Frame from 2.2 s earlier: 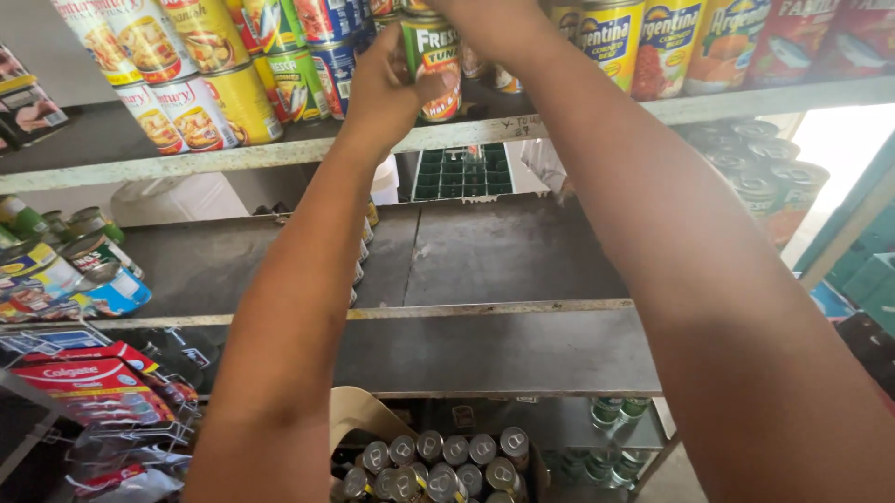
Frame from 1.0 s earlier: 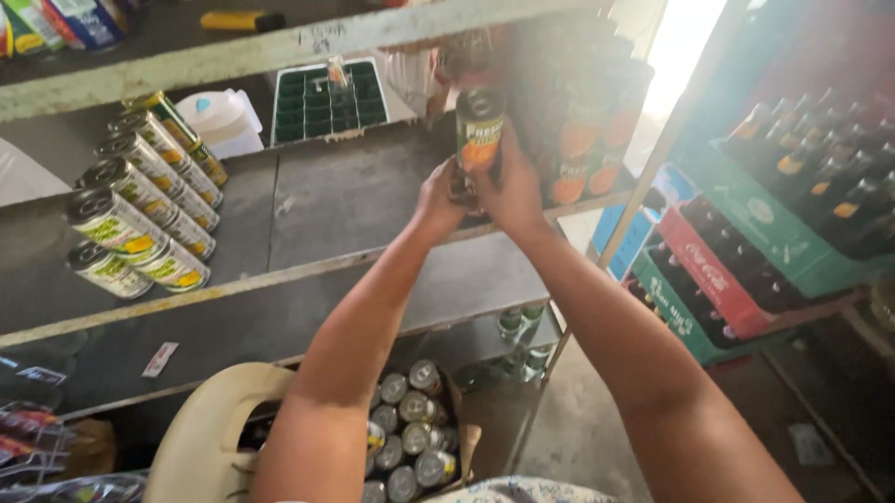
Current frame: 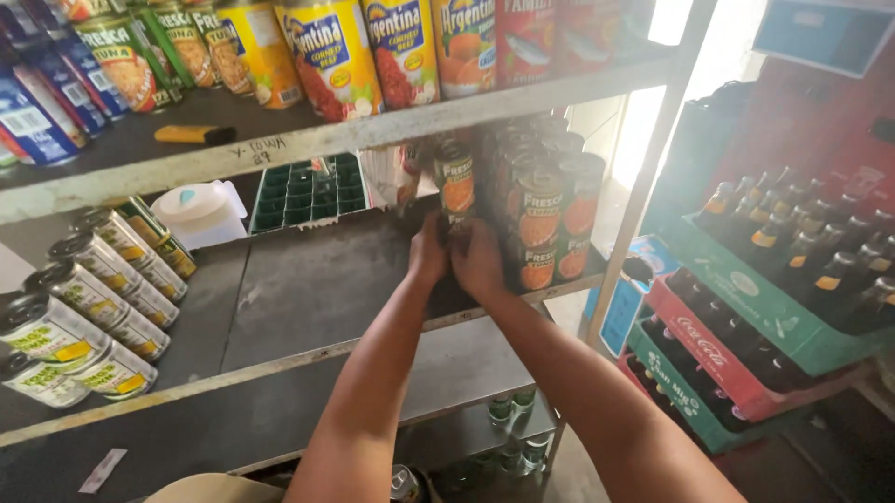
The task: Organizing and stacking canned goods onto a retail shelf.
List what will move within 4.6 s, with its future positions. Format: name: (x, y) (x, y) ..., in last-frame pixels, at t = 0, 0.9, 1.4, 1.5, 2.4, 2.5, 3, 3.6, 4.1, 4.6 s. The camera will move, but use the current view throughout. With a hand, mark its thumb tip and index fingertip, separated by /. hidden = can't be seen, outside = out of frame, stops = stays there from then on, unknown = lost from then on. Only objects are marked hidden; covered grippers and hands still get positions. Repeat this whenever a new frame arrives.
stack of two green Fresca tuna cans: (456, 196) (468, 181) (468, 174) (442, 174) stops
stack of two green Fresca tuna cans: (119, 49) (119, 49) (119, 49) (119, 49) (119, 49) (119, 49) (119, 49) (119, 49) (76, 21) outside
left hand: (450, 232)/(440, 209) (447, 186)/(452, 188) (453, 201)/(454, 193) (456, 205)/(457, 197) (268, 291)/(270, 267) (195, 274)/(191, 241) (80, 98)/(91, 89) (173, 56)/(187, 60) (144, 109)/(139, 85) (169, 81)/(166, 45)
right hand: (456, 241)/(461, 231) (461, 216)/(466, 205) (461, 218)/(465, 208) (464, 220)/(470, 208) (279, 284)/(276, 275) (214, 271)/(212, 260) (107, 89)/(95, 67) (109, 98)/(145, 93) (129, 114)/(147, 105) (112, 42)/(112, 17)

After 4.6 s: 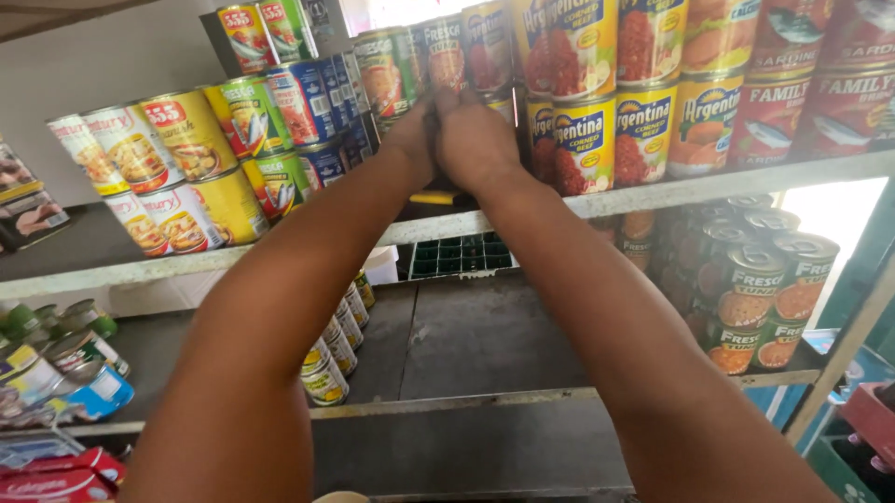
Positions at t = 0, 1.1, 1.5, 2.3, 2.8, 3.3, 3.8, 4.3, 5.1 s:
stack of two green Fresca tuna cans: (387, 91) (418, 123) (424, 119) (497, 146) (605, 297) (640, 287) (651, 261) (654, 235) (657, 232)
left hand: (436, 146)/(437, 121) (438, 181)/(407, 146) (446, 172)/(410, 140) (522, 218)/(445, 136) (625, 368)/(580, 311) (636, 330)/(618, 303) (628, 287)/(619, 280) (617, 247)/(622, 259) (642, 251)/(637, 257)
right hand: (446, 126)/(445, 109) (411, 116)/(443, 74) (414, 115)/(434, 73) (529, 125)/(521, 101) (621, 343)/(627, 271) (647, 317)/(664, 277) (653, 303)/(659, 284) (634, 287)/(656, 256) (633, 291)/(653, 258)

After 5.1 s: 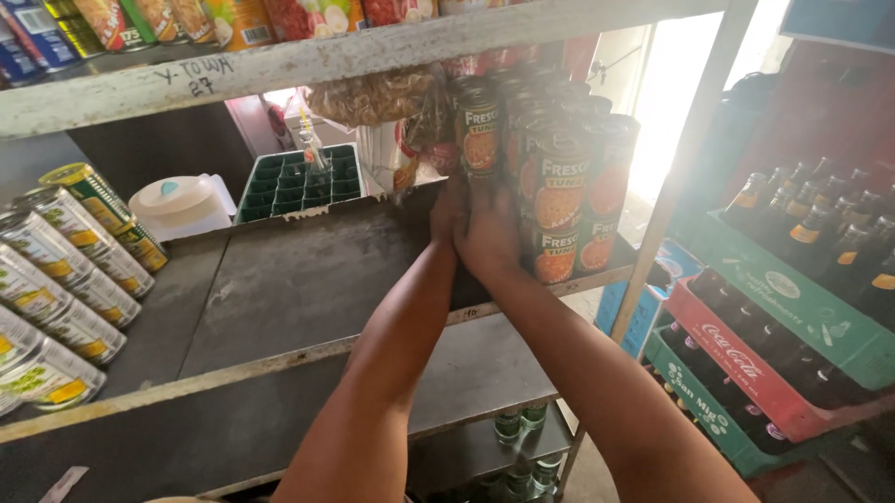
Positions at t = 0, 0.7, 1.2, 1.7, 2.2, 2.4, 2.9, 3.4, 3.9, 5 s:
stack of two green Fresca tuna cans: (478, 142) (475, 124) stops
left hand: (467, 169)/(471, 180) (438, 287)/(439, 274) (219, 287)/(213, 248) outside outside outside outside outside outside (155, 214)/(85, 68)
right hand: (459, 218)/(478, 175) (392, 272)/(392, 253) outside outside outside outside (89, 10)/outside outside outside outside

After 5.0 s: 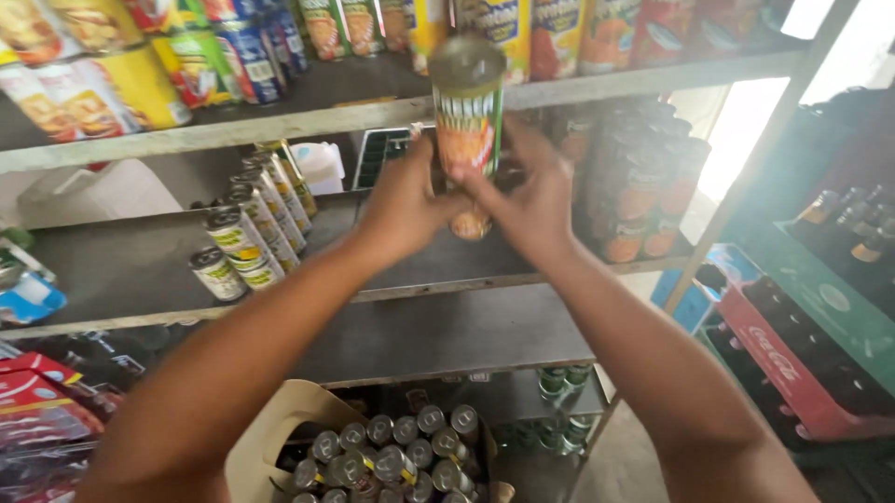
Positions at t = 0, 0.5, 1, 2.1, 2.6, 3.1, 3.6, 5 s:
stack of two green Fresca tuna cans: (468, 140) (552, 198) (586, 182) (585, 163) stops
left hand: (478, 198)/(459, 140) (547, 231)/(533, 207) (587, 203)/(570, 181) (566, 207)/(543, 181) (490, 175)/(495, 156) (334, 63)/(337, 15) outside outside
right hand: (457, 169)/(491, 111) (540, 220)/(561, 193) (570, 233)/(571, 226) (550, 239)/(555, 228) (486, 186)/(491, 174) (364, 63)/(365, 35) (354, 25)/(356, 13) outside

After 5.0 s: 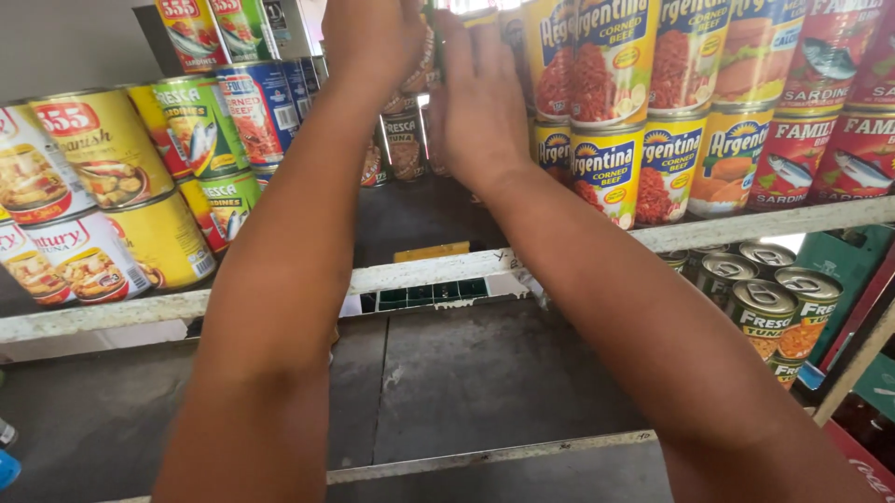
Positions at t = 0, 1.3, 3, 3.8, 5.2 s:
stack of two green Fresca tuna cans: (435, 77) (447, 93) (516, 212) (652, 336) (699, 302)
left hand: outside (434, 105)/(434, 103) (554, 231)/(531, 170) (653, 396)/(626, 350) (686, 342)/(656, 303)
right hand: (440, 93)/(441, 16) (441, 83)/(479, 15) unknown

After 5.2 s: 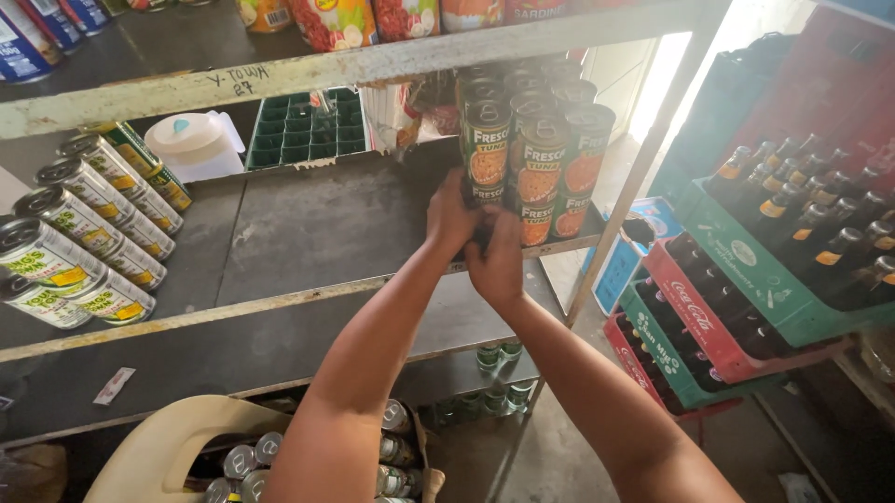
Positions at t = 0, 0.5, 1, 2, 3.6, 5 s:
stack of two green Fresca tuna cans: outside outside outside outside outside (226, 151)
left hand: (489, 205)/(465, 169) (443, 214)/(437, 190) (92, 105)/(87, 64) outside (60, 56)/(108, 51) (213, 174)/(160, 105)
right hand: (476, 244)/(485, 210) (450, 232)/(447, 211) (97, 112)/(71, 99) outside outside unknown

